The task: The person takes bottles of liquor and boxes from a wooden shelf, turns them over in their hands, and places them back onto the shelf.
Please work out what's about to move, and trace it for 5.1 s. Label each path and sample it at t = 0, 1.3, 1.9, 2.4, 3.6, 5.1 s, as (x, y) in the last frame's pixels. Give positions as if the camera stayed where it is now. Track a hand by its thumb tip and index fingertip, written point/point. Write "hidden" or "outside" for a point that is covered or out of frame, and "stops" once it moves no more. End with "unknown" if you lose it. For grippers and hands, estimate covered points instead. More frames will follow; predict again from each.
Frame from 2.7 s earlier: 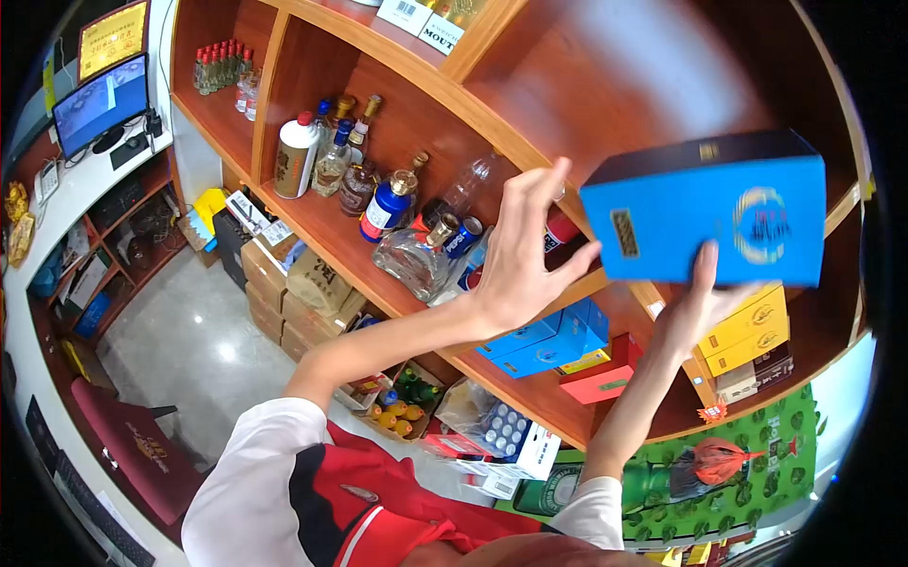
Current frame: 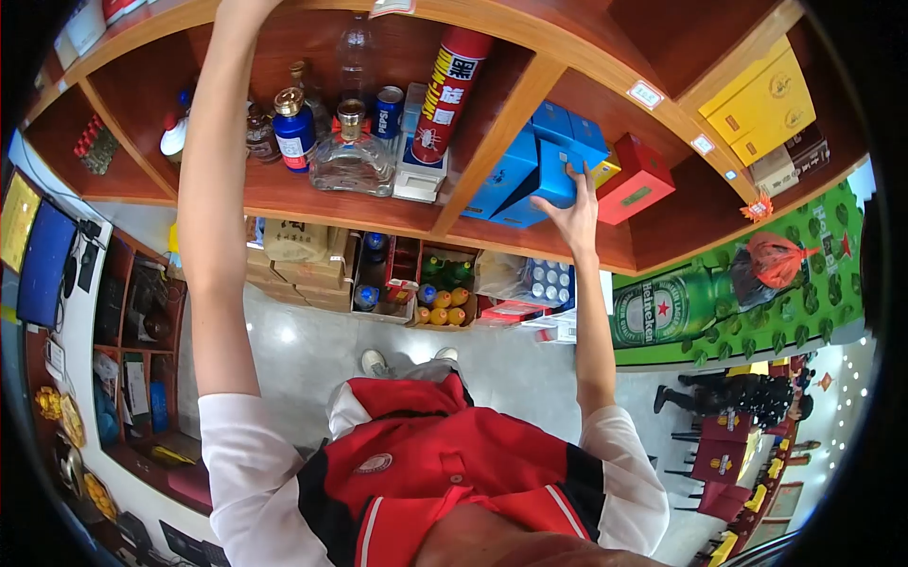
blue liquor box with dark sides: (543, 187) (468, 273) (396, 267) (369, 244) (572, 69) outside
left hand: outside (406, 294)/(391, 266) (322, 339)/(307, 315) (348, 314)/(354, 278) (280, 248)/(314, 170) outside
right hand: (532, 201)/(568, 163) (534, 263)/(542, 226) (441, 233)/(427, 194) (335, 352)/(376, 195) (569, 205)/(573, 131) outside

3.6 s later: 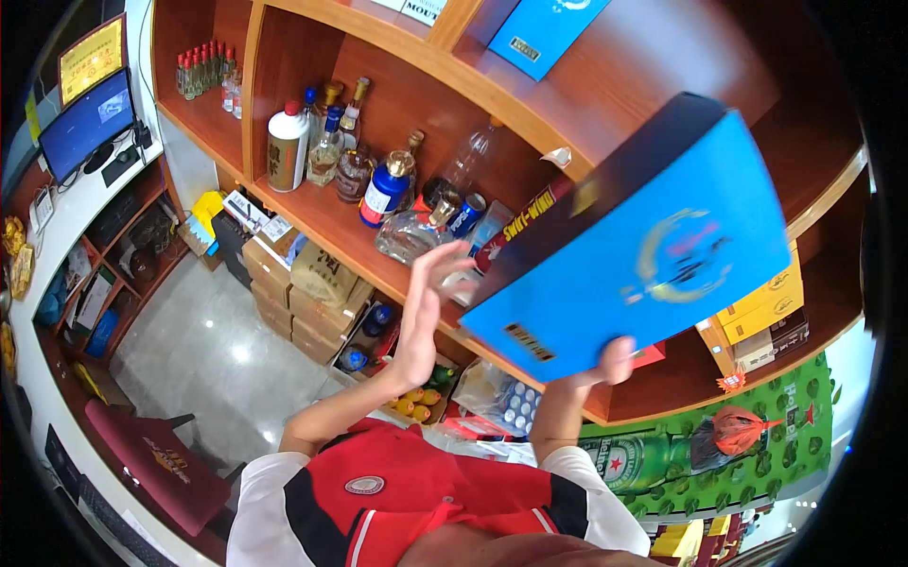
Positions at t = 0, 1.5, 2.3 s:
blue liquor box with dark sides: (638, 248) (550, 10) (522, 65)
left hand: (427, 289)/(456, 244) (553, 90)/(519, 46) (533, 100)/(511, 69)
right hand: (609, 340)/(623, 291) (544, 38)/(580, 21) (558, 330)/(555, 336)

